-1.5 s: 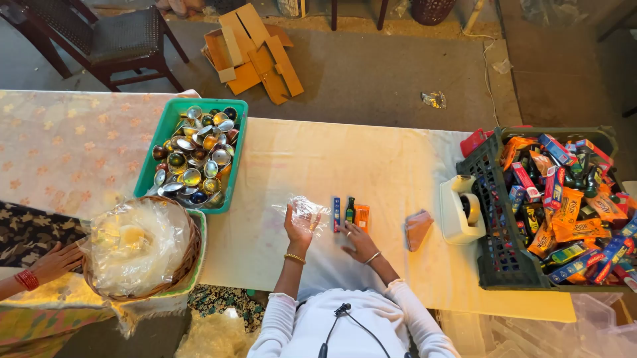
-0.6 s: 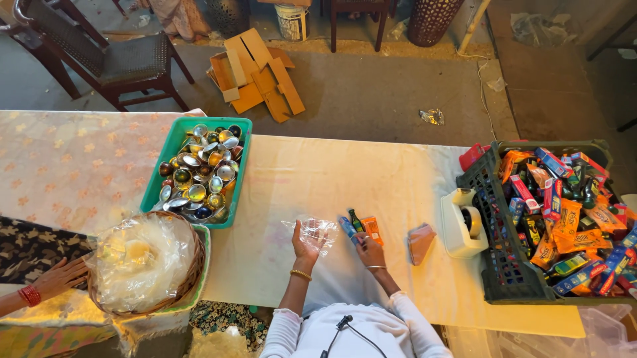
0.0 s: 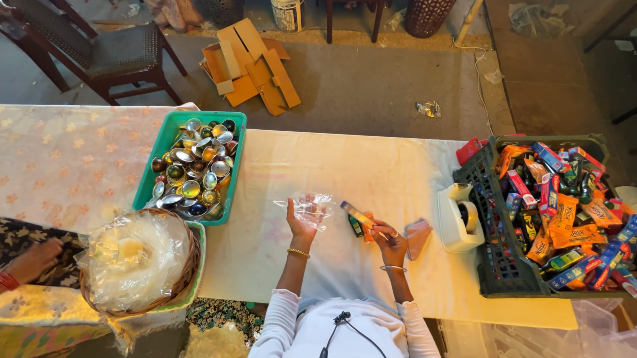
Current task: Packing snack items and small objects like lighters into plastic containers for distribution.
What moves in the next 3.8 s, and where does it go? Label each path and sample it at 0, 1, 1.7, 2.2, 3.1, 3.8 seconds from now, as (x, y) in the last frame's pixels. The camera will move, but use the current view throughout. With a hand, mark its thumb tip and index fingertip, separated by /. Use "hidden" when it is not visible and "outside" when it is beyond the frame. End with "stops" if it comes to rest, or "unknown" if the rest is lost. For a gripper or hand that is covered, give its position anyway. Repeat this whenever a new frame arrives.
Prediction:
small clear plastic bag: (308, 210) (342, 221) (346, 229) (356, 235) (332, 231) (331, 218)
blue and red toothpaste box: (358, 216) (352, 218) (366, 222) (366, 222) (322, 220) (319, 218)
left hand: (288, 198)/(302, 197) (332, 224)/(345, 208) (342, 229)/(352, 226) (337, 236)/(337, 228) (310, 226)/(311, 224) (306, 227)/(309, 226)
right hand: (373, 232)/(375, 227) (365, 236)/(375, 222) (369, 233)/(382, 228) (370, 232)/(383, 228) (359, 238)/(369, 221) (353, 247)/(360, 235)

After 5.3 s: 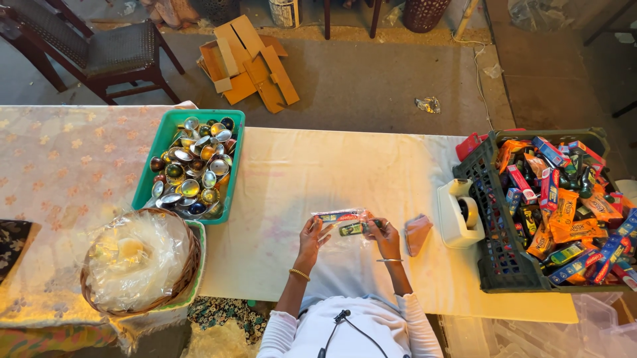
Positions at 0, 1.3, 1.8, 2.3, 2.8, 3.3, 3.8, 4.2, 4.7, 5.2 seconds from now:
small clear plastic bag: (341, 225) (336, 224) (329, 218) (332, 220) (337, 219) (339, 223) (344, 231) stops
blue and red toothpaste box: (337, 216) (327, 217) (320, 213) (322, 212) (327, 212) (331, 214) (341, 220) stops
small dark green bottle: (354, 229) (330, 226) (326, 220) (328, 220) (332, 221) (333, 225) (339, 230) (343, 233) (342, 236) (342, 231)
small orange packet: (369, 219) (372, 223) (374, 220) (376, 223) (381, 228) (371, 230) (357, 242) (350, 248) (339, 251) (339, 247)
left hand: (319, 219)/(321, 215) (320, 226)/(318, 223) (314, 225)/(317, 222) (316, 225)/(319, 220) (320, 226)/(321, 221) (323, 227)/(322, 223) (330, 229)/(328, 225) stops
right hand: (372, 222)/(370, 219) (372, 229)/(378, 222) (373, 236)/(379, 227) (378, 232)/(382, 225) (381, 230)/(388, 229) (372, 228)/(375, 223) (365, 236)/(361, 232) (361, 250)/(354, 241) (355, 252)/(356, 246) (367, 234)/(365, 231)

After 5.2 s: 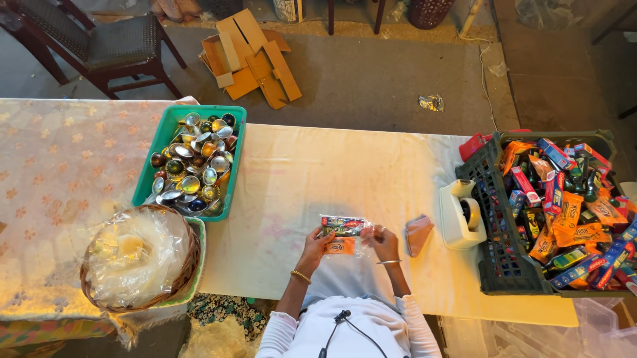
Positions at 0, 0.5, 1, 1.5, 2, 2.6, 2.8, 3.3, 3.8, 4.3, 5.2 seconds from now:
small clear plastic bag: (344, 235) (355, 246) (353, 236) (352, 239) (354, 239) (352, 237) (352, 236) (349, 227) stops
blue and red toothpaste box: (343, 222) (358, 235) (371, 234) (365, 238) (366, 238) (365, 236) (363, 235) (362, 227) stops
small dark green bottle: (343, 230) (358, 243) (360, 234) (355, 238) (357, 238) (356, 236) (354, 236) (353, 228) stops
small orange packet: (339, 246) (342, 254) (341, 235) (341, 240) (343, 239) (341, 238) (342, 236) (340, 230) (338, 226) stops
left hand: (332, 232)/(332, 225) (339, 239)/(345, 241) (329, 229)/(342, 224) (340, 236)/(344, 232) (339, 234)/(343, 232) (342, 235)/(342, 232) (347, 236)/(344, 229) (338, 216)/(337, 214) (334, 215)/(336, 210) (330, 215)/(332, 213) (332, 215)/(331, 207)
right hand: (368, 233)/(366, 231) (358, 251)/(369, 215) (358, 240)/(365, 230) (361, 238)/(364, 227) (368, 232)/(368, 228) (359, 240)/(361, 229) (360, 235)/(359, 227) (365, 220)/(364, 213) stops

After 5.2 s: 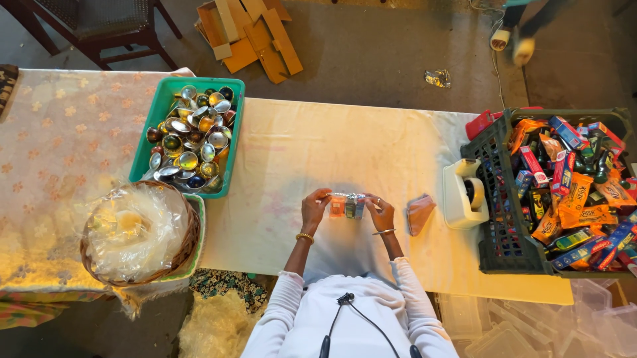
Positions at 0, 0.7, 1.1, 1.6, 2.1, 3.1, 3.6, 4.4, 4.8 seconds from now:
small clear plastic bag: (346, 206) (347, 212) (347, 187) (346, 193) stops
blue and red toothpaste box: (359, 208) (361, 213) (363, 187) (359, 192) stops
small dark green bottle: (350, 208) (353, 212) (354, 187) (350, 192) stops
small orange packet: (337, 207) (338, 212) (339, 186) (337, 191) stops
left hand: (331, 196)/(330, 189) (330, 201)/(329, 201) (330, 196)/(332, 198) (327, 222)/(329, 215) (318, 256)/(315, 245) (285, 310)/(284, 310) unknown
right hand: (367, 200)/(362, 198) (361, 216)/(364, 206) (367, 201)/(367, 199) (367, 218)/(365, 207) (379, 273)/(372, 268) (405, 336)/(403, 334) unknown

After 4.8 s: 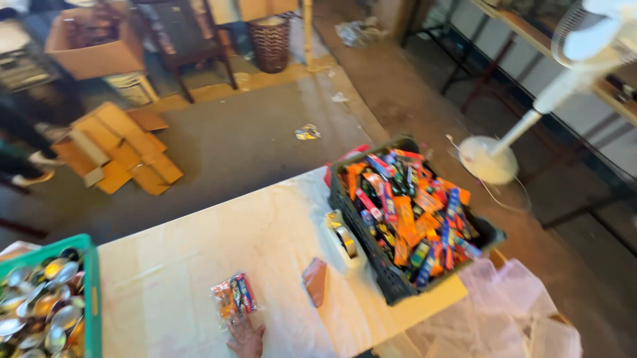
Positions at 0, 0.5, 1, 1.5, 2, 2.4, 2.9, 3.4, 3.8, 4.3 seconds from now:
small clear plastic bag: (234, 298) (234, 298) (234, 298) (234, 298) (234, 298) (234, 298) (234, 298) (234, 298) (225, 318) (252, 308)
blue and red toothpaste box: (246, 293) (246, 293) (246, 293) (246, 293) (246, 293) (246, 293) (246, 293) (246, 293) (237, 312) (255, 293)
small dark green bottle: (237, 295) (237, 295) (237, 295) (237, 295) (237, 295) (237, 295) (237, 295) (237, 295) (228, 317) (252, 304)
small orange packet: (224, 300) (224, 300) (224, 300) (224, 300) (224, 300) (224, 300) (224, 300) (224, 300) (214, 319) (246, 318)
clear hinged plastic container: hidden hidden (250, 304) (247, 302) (228, 310) (241, 322) (250, 309) (204, 337) (214, 338) (221, 339)
left hand: (267, 323)/(241, 302) (275, 330)/(248, 309) (227, 327)/(249, 303) (242, 318)/(251, 302) (197, 335)/(220, 304) (213, 321)/(194, 315) (228, 331)/(222, 322) (182, 349)/(190, 346) (189, 350)/(197, 349) (207, 345)/(188, 356)

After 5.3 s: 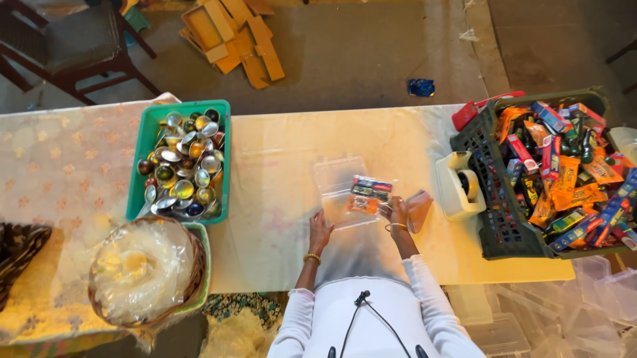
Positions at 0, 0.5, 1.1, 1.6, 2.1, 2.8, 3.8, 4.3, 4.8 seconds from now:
small clear plastic bag: (369, 196) (342, 215) (348, 217) (350, 220) (348, 220) (347, 222) (346, 221) (341, 220) (346, 214)
blue and red toothpaste box: (373, 184) (342, 203) (349, 205) (351, 208) (348, 209) (348, 211) (346, 210) (341, 208) (345, 203)
small dark green bottle: (370, 193) (342, 211) (350, 213) (351, 215) (347, 217) (346, 220) (346, 218) (341, 217) (345, 211)
small orange packet: (364, 205) (340, 224) (348, 226) (349, 228) (347, 229) (346, 230) (345, 229) (340, 228) (344, 222)
left hand: (335, 225)/(323, 208) (322, 220)/(320, 209) (333, 227)/(344, 210) (335, 226)/(343, 209) (331, 226)/(339, 210) (330, 227)/(337, 205) (333, 229)/(336, 205) (275, 209)/(270, 199) (215, 213)/(208, 210)
right hand: (395, 197)/(392, 200) (366, 207)/(362, 211) (364, 215)/(365, 216) (363, 219)/(368, 218) (356, 233)/(352, 208) (356, 223)/(355, 208) (358, 226)/(354, 208) (347, 238)/(353, 209) (392, 213)/(407, 199)

